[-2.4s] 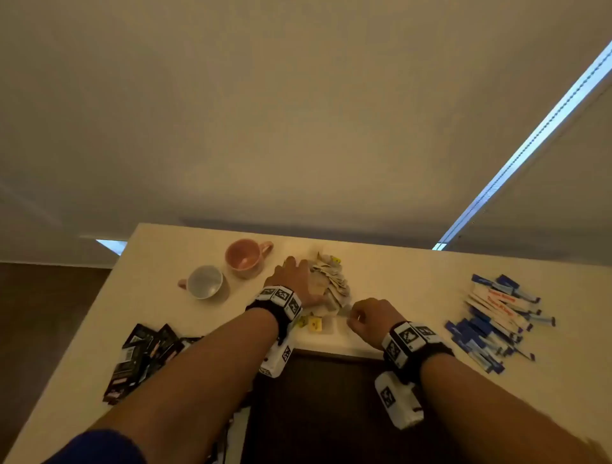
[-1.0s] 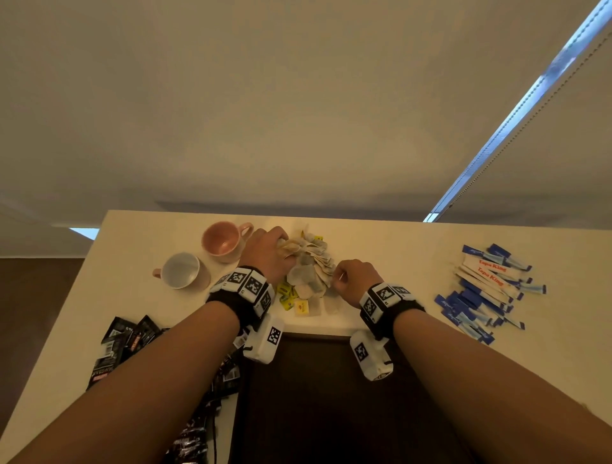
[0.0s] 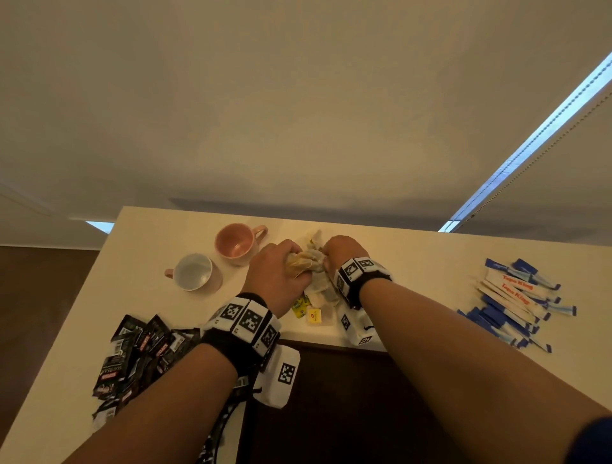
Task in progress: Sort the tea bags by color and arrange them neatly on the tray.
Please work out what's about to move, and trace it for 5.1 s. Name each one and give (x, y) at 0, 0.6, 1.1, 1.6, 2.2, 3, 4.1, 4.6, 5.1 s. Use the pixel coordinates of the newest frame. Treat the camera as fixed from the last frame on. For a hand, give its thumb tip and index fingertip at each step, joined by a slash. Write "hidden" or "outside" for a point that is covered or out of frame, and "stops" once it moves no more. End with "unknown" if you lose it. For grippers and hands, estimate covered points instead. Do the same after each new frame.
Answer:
bunch of assorted tea bags: (303, 262) (287, 276) (295, 311) (304, 334) (299, 302) (293, 314) (301, 308) (282, 309) (276, 316)
yellow-tagged tea bag: hidden (355, 257) (365, 335) (364, 362) (376, 371) (372, 363) (369, 354) (350, 364) (361, 380)
left hand: (311, 270)/(305, 258) (309, 281)/(299, 265) (324, 326)/(321, 301) (335, 343)/(338, 325) (329, 317)/(329, 299) (323, 330)/(324, 315) (347, 330)/(345, 314) (326, 329)/(320, 311) (321, 340)/(305, 307)
right hand: (329, 256)/(329, 259) (358, 242)/(354, 246) (368, 319)/(352, 319) (367, 343)/(349, 335) (380, 358)/(362, 353) (374, 326)/(361, 323) (369, 331)/(361, 315) (352, 361)/(355, 335) (364, 364)/(371, 366)

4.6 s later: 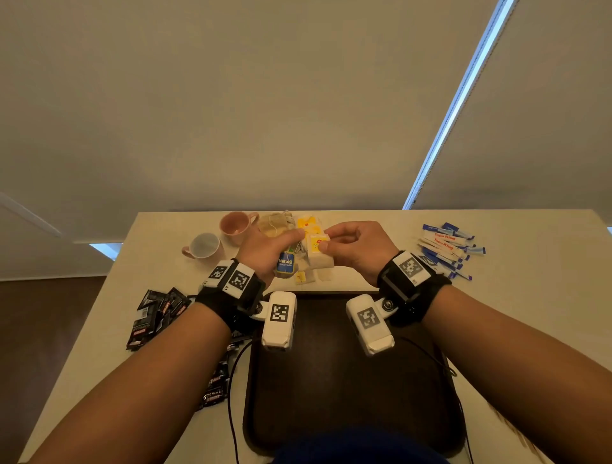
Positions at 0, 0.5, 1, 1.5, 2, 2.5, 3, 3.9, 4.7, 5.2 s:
bunch of assorted tea bags: (276, 226) (273, 233) (255, 236) (234, 248) (232, 251) (233, 252) (232, 252) (237, 253) (238, 247) (241, 255)
yellow-tagged tea bag: (319, 250) (327, 258) (335, 290) (302, 307) (295, 300) (295, 299) (301, 299) (295, 297) stops
yellow-tagged tea bag: hidden (307, 245) (293, 253) (265, 262) (260, 264) (262, 265) (262, 266) (265, 268) (297, 279) (305, 297)
left hand: (304, 232)/(300, 226) (301, 237)/(291, 231) (282, 237)/(279, 235) (261, 249)/(258, 246) (255, 253)/(251, 252) (256, 254)/(248, 251) (255, 256)/(252, 253) (261, 256)/(260, 252) (262, 250)/(260, 247) (266, 256)/(260, 253)
right hand: (320, 245)/(321, 237) (328, 251)/(331, 248) (331, 282)/(336, 279) (304, 301)/(302, 298) (299, 294)/(300, 294) (300, 291)/(299, 290) (308, 291)/(307, 292) (272, 250)/(277, 259) (304, 276)/(306, 271) (308, 297)/(309, 294)

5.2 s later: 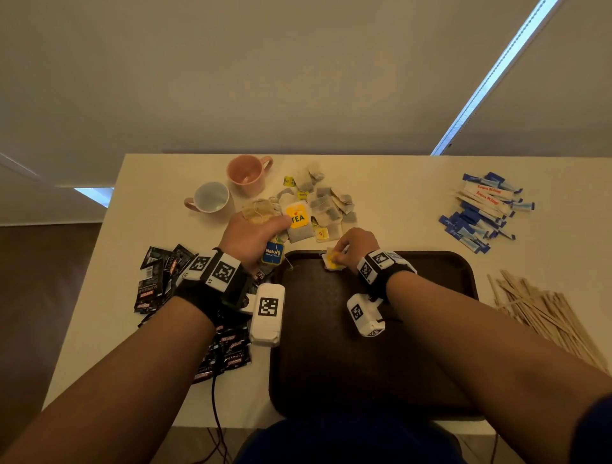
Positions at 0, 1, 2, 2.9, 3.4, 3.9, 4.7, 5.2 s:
tea bag with yellow TEA tag: (298, 219) (297, 219) (301, 225) (329, 230) (325, 269) stops
yellow-tagged tea bag: hidden hidden hidden (301, 223) (299, 221) (298, 222) (323, 224) (326, 275)
left hand: (295, 215)/(283, 210) (295, 217)/(287, 210) (298, 222)/(292, 215) (295, 224)/(288, 220) (294, 224)/(287, 218) (292, 227)/(286, 223) (293, 218)/(287, 218) (297, 220)/(290, 218)
right hand: (333, 257)/(335, 254) (334, 259)/(332, 245) (312, 207)/(311, 209) (331, 227)/(332, 219) (323, 267)/(325, 260) (324, 249)/(331, 242) (326, 213)/(324, 212) (321, 273)/(323, 269)

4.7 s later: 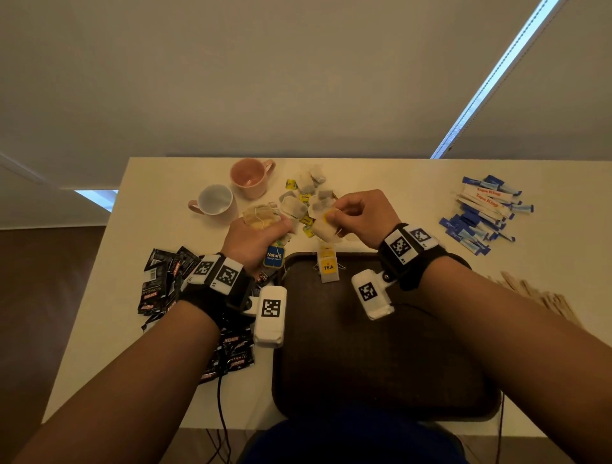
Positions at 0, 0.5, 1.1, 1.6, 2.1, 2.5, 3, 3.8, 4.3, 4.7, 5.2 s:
bunch of assorted tea bags: (262, 217) (267, 219) (270, 222) (284, 232) (292, 252) (298, 247) (297, 245) (295, 239) (292, 243) (298, 244) (303, 247)
yellow-tagged tea bag: (326, 225) (329, 276) stops
beige tea bag with white tag: hidden hidden hidden (282, 227) (293, 218) (303, 227) (303, 217) (320, 198) (354, 232) (347, 265) (349, 258)
beige tea bag with white tag: hidden hidden hidden hidden hidden hidden hidden (302, 217) (299, 219) (305, 220) (312, 224)
left hand: (297, 219)/(291, 219) (301, 221)/(293, 220) (303, 219)/(296, 227) (312, 240)/(307, 230) (303, 225)/(313, 223) (292, 212)/(310, 228) (280, 200)/(313, 227) (291, 214)/(305, 223) (286, 214)/(303, 224) (296, 216)/(306, 226) (301, 221)/(310, 229)
right hand: (328, 215)/(327, 214) (323, 274)/(326, 270) (319, 233)/(325, 237) (286, 227)/(282, 213) (301, 215)/(299, 207) (311, 217)/(313, 211) (308, 223)/(304, 219) (336, 190)/(331, 193) (367, 222)/(364, 225) (353, 254)/(351, 258) (357, 243)/(356, 243)

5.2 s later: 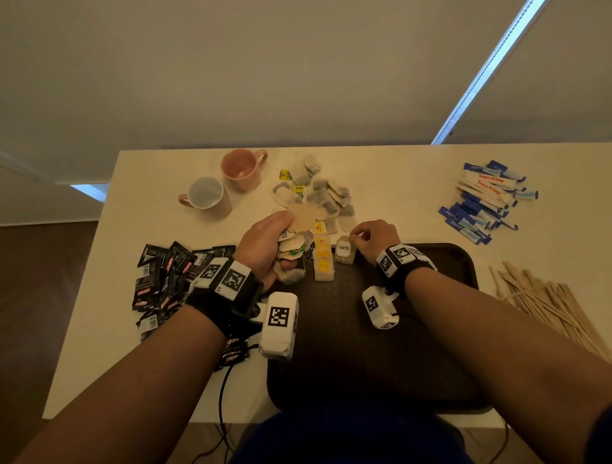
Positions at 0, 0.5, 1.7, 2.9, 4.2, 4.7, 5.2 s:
bunch of assorted tea bags: (294, 241) (290, 241) (287, 232) (289, 232) (282, 246) (286, 257) (278, 250)
beige tea bag with white tag: (302, 217) (300, 220) (321, 221) (347, 255) (344, 266) stops
plain white tea bag: hidden hidden hidden (284, 217) (277, 224) (295, 208) (321, 192)
left hand: (291, 214)/(300, 223) (288, 211)/(301, 222) (312, 213)/(309, 202) (305, 212)/(304, 211) (261, 188)/(310, 218) (305, 225)/(312, 224) (290, 226)/(301, 221)
right hand: (352, 234)/(351, 235) (307, 230)/(297, 209) (326, 203)/(318, 200) (348, 252)/(346, 251) (284, 229)/(269, 207) (300, 183)/(304, 193) (336, 169)/(337, 177)

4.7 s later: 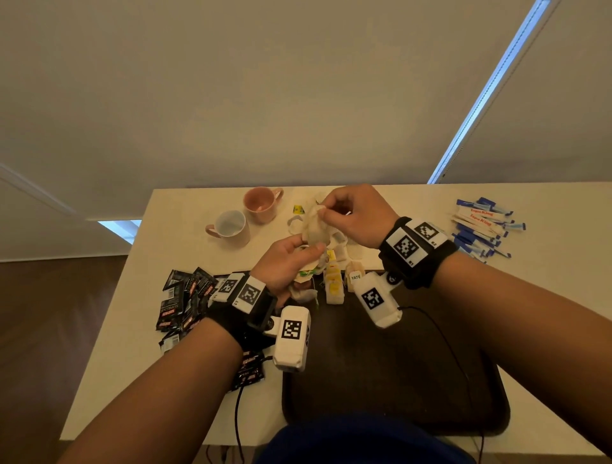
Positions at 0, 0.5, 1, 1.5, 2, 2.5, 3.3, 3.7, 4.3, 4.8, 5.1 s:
bunch of assorted tea bags: (306, 272) (299, 266) (303, 263) (306, 260) (308, 260) (312, 264) (306, 250) (303, 247) (306, 249) (305, 267) (306, 271)
plain white tea bag: (317, 227) (336, 215) (363, 284) (359, 287) stops
white tea bag with blue tag: hidden hidden hidden hidden (309, 245) (331, 218) (335, 221) (333, 218) (337, 219) (337, 251) (336, 256)
left hand: (322, 244)/(328, 244) (309, 246)/(319, 241) (313, 234)/(320, 239) (309, 230)/(324, 238) (298, 217)/(328, 238) (321, 241)/(330, 246) (323, 217)/(329, 218) (322, 210)/(325, 220) (327, 212)/(328, 225) (331, 241)/(333, 247) (329, 249)/(332, 251)
right hand: (318, 210)/(321, 218) (347, 199)/(348, 205) (366, 267)/(366, 270) (362, 270)/(361, 270) (310, 246)/(301, 237) (338, 204)/(337, 210) (327, 237)/(326, 223) (322, 261)/(313, 265) (337, 276)/(322, 272) (345, 220)/(338, 226) (336, 218)/(332, 204)

